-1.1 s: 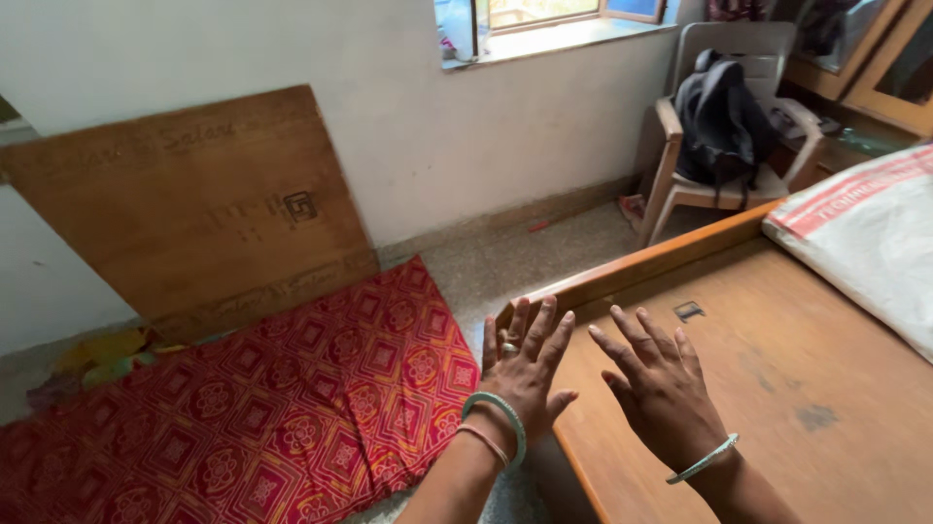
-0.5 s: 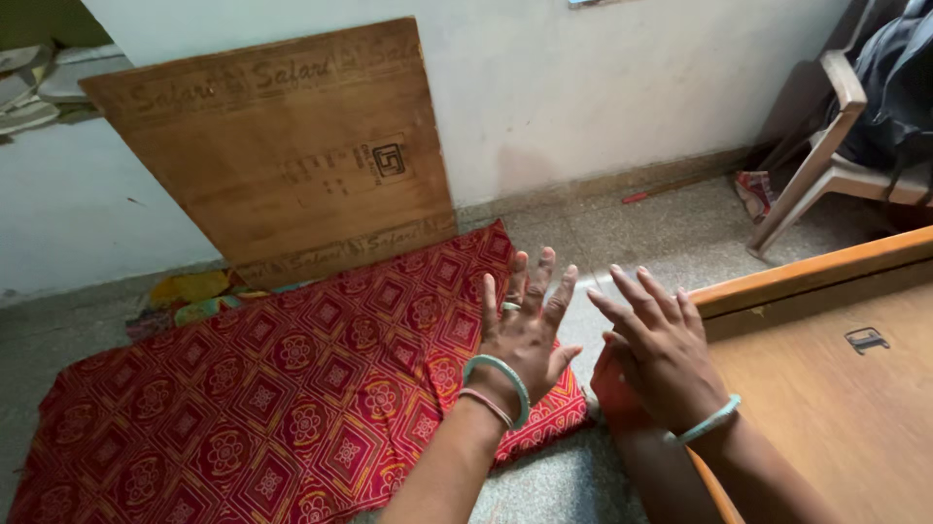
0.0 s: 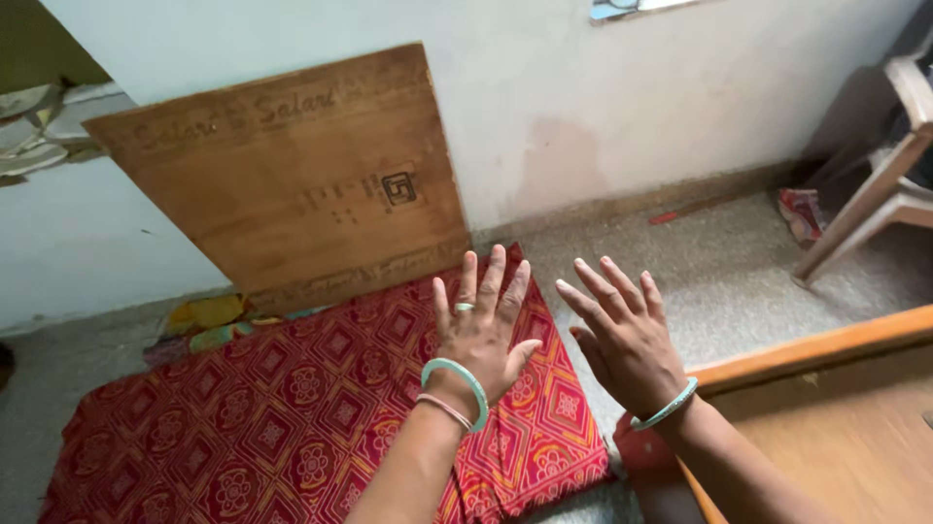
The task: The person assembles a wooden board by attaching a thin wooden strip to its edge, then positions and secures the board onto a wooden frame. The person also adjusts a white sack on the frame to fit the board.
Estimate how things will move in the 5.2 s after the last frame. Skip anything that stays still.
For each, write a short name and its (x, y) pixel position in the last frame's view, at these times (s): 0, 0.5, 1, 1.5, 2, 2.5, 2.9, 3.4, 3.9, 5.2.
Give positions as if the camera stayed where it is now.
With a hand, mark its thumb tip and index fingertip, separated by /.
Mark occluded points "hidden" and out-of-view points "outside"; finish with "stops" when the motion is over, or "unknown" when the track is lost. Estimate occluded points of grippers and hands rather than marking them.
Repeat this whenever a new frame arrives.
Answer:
brown plywood board with Safari print: (303, 189) (303, 189) (303, 189) (303, 189) (303, 189) (303, 189) (303, 189) (303, 189) (303, 189) (343, 203)
left hand: (541, 347)/(523, 263) (500, 252)/(479, 181) (443, 187)/(423, 126) (346, 130)/(328, 73) (326, 94)/(313, 48) (319, 60)/(308, 25) (312, 48)/(304, 17) (279, 48)/(269, 26) (275, 67)/(269, 40) (260, 89)/(266, 88)
right hand: (573, 330)/(562, 281) (528, 240)/(507, 196) (452, 168)/(427, 135) (366, 116)/(342, 88) (352, 85)/(332, 61) (343, 55)/(326, 35) (328, 49)/(316, 34) (300, 39)/(289, 22) (306, 43)/(294, 22) (316, 72)/(317, 66)

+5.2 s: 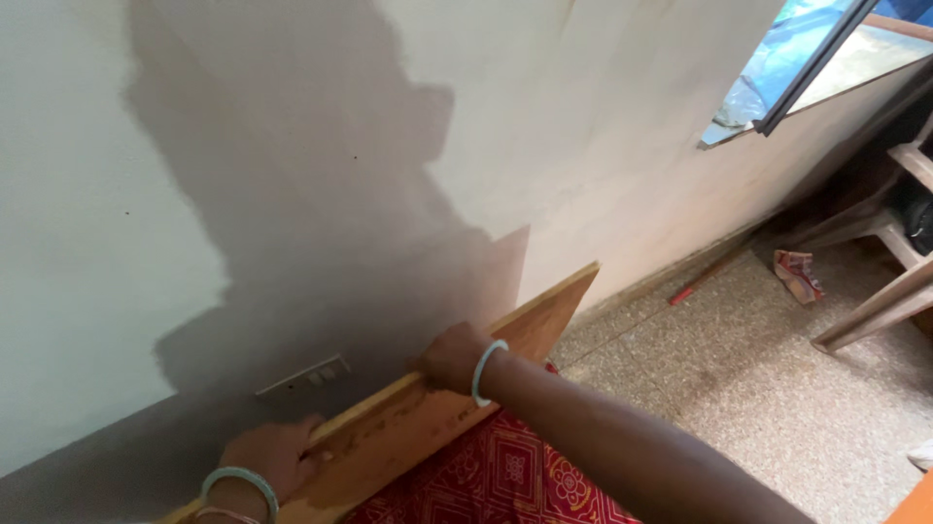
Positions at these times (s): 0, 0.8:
brown plywood board with Safari print: (379, 445) (562, 449)
left hand: (328, 457)/(321, 428) (574, 523)/(562, 472)
right hand: (429, 391)/(417, 368) (749, 512)/(746, 476)

